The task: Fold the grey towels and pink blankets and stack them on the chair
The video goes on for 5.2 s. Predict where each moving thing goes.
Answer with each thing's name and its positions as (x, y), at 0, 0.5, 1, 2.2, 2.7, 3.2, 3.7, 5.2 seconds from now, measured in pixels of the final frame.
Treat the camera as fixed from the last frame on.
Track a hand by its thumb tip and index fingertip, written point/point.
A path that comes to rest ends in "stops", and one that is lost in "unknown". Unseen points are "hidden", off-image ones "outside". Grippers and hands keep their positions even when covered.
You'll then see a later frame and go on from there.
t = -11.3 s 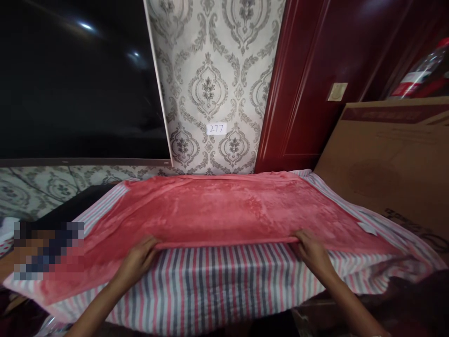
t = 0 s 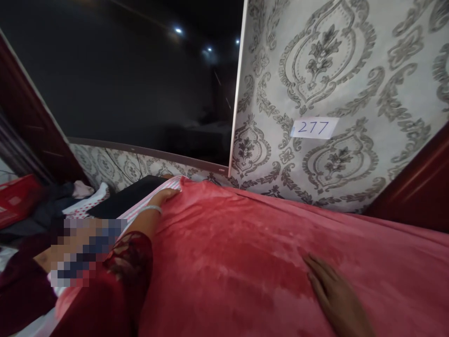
pink fleece blanket: (281, 262) (282, 262) (284, 263) (294, 258) (296, 263) (295, 298) stops
right hand: (310, 272)/(303, 258) (311, 273)/(304, 258) (311, 274)/(303, 259) (312, 275)/(304, 258) (310, 271)/(302, 257) (309, 267)/(300, 253) (348, 307)/(340, 279) (304, 264)/(299, 250)

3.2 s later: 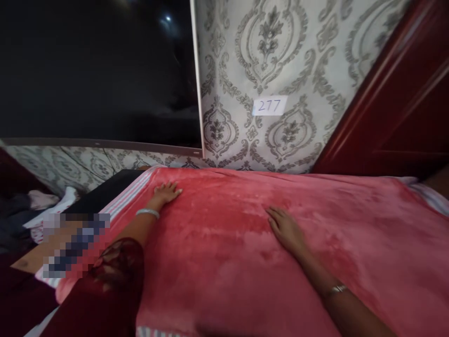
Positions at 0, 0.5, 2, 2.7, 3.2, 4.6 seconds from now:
left hand: (184, 188)/(180, 183) (217, 213)/(217, 201) (209, 194)/(212, 197) (213, 196)/(216, 197) (177, 202)/(189, 196) (175, 195)/(181, 196)
right hand: (270, 217)/(265, 209) (294, 235)/(290, 220) (266, 215)/(263, 207) (267, 217)/(265, 217) stops

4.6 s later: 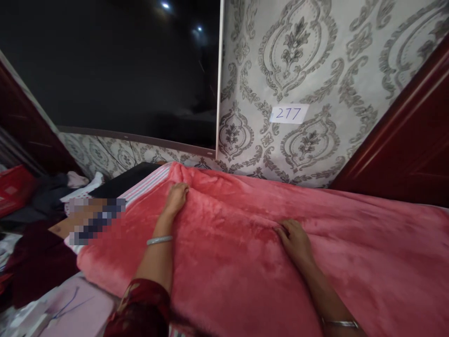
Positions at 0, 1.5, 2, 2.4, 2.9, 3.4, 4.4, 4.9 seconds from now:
pink fleece blanket: (263, 245) (256, 258) (250, 248) (269, 277) (294, 311) (299, 281) (283, 257) (280, 256)
right hand: (276, 225)/(274, 227) (311, 234)/(303, 228) (386, 260)/(369, 251) outside/(440, 250) unknown

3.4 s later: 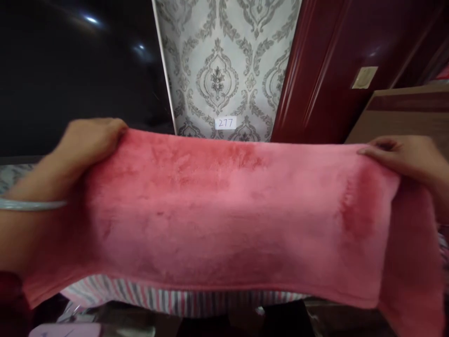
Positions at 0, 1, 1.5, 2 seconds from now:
pink fleece blanket: (235, 213) (238, 219) stops
left hand: (129, 140)/(131, 141) (160, 186)/(161, 188) (139, 210)/(132, 212) (128, 228)/(128, 231)
right hand: (354, 147)/(359, 153) (256, 209)/(250, 208) (244, 240)/(236, 234) (243, 251)/(238, 244)

